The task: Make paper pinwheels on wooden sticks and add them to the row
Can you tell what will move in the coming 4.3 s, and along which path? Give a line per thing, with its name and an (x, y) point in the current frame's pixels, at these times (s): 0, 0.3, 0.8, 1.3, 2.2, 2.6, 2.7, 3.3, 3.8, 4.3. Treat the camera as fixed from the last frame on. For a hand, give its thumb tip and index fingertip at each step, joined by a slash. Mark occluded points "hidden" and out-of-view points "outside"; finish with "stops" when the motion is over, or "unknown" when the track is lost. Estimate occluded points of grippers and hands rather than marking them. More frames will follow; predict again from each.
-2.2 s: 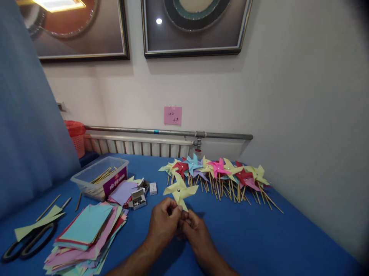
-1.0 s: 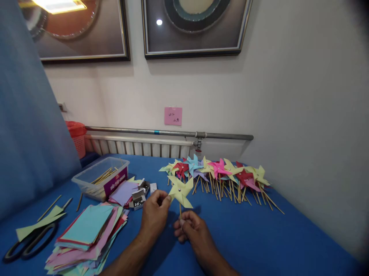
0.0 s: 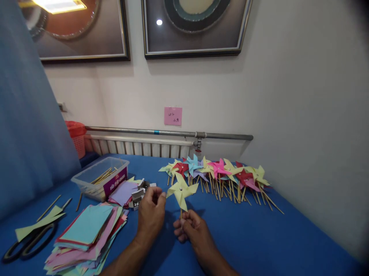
left hand: (165, 193)/(164, 195) (181, 208)/(178, 215) (177, 205)/(175, 212) (178, 202)/(177, 205) (176, 202)/(173, 206) (174, 202)/(176, 203) (173, 202)/(175, 203) (174, 204)/(175, 206) (180, 212)/(180, 218) (186, 211)/(182, 215)

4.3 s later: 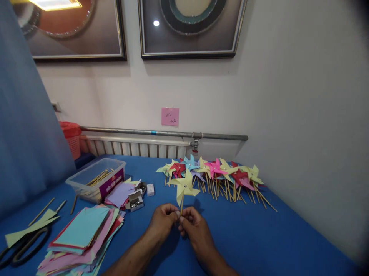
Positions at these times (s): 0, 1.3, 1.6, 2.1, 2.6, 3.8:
pale yellow paper pinwheel on a stick: (184, 187) (177, 186) (177, 186) (180, 187) (180, 186) (174, 166)
left hand: (183, 211)/(179, 215) (180, 211)/(176, 215) (179, 211)/(175, 215) (180, 215)/(178, 218) (180, 213)/(178, 218) (181, 226)/(182, 229)
right hand: (178, 215)/(181, 217) (177, 220)/(179, 223) (178, 219)/(179, 225) (181, 220)/(180, 226) (180, 219)/(180, 227) (176, 184)/(174, 186)

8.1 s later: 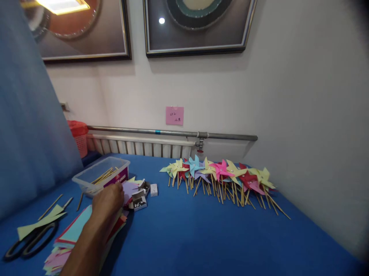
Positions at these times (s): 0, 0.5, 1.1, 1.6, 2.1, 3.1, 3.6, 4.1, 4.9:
stack of small colored paper squares: (128, 191) (129, 188) (130, 188) (132, 187) (131, 184) (129, 184) (128, 181) (124, 175) hidden
left hand: (121, 190)/(121, 194) (129, 195)/(126, 192) (124, 195)/(125, 192) (128, 190)/(128, 188) (123, 188)/(126, 187) (121, 186)/(123, 189) (119, 186)/(121, 186) (116, 181)/(118, 181) unknown

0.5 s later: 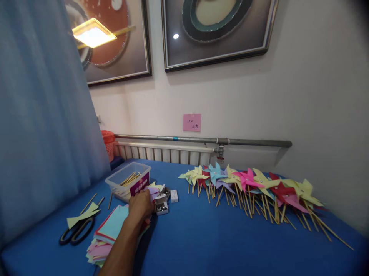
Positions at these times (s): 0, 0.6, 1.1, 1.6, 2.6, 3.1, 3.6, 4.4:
stack of small colored paper squares: (152, 192) (152, 192) (154, 191) (154, 188) (152, 189) (151, 185) (148, 180) hidden
left hand: (152, 199)/(149, 196) (148, 199)/(148, 196) (151, 194)/(150, 192) (147, 192)/(149, 191) (145, 190)/(146, 193) (143, 189)/(145, 190) (141, 185)/(142, 185) unknown

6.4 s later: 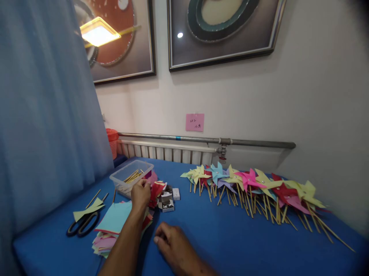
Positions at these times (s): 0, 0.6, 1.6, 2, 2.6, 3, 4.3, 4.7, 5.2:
pink paper square with diagonal cuts: (151, 179) (208, 216) (201, 219) (201, 218) (203, 222) (205, 225) (211, 226) stops
left hand: (151, 181)/(152, 184) (199, 205)/(194, 210) (200, 207)/(198, 209) (201, 209)/(199, 206) (204, 213)/(203, 210) (207, 216)/(205, 214) (195, 217)/(205, 221) (200, 216)/(207, 225) (203, 222)/(210, 225)
right hand: (158, 239)/(155, 241) (213, 216)/(204, 214) (209, 215)/(208, 222) (211, 214)/(209, 223) (212, 216)/(204, 212) (211, 217)/(199, 210) (211, 214)/(208, 214) (211, 215)/(208, 214) (209, 218)/(208, 212)

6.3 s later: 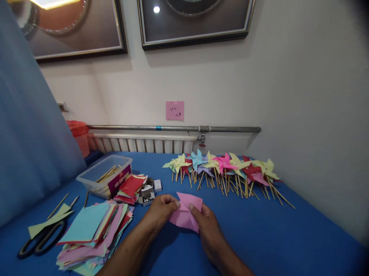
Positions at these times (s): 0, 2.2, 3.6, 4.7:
left hand: (183, 201)/(178, 206) (182, 209)/(178, 207) (184, 208)/(181, 202) (180, 208)/(177, 199)
right hand: (188, 202)/(184, 200) (183, 209)/(182, 204) (185, 209)/(183, 201) (197, 198)/(187, 198)

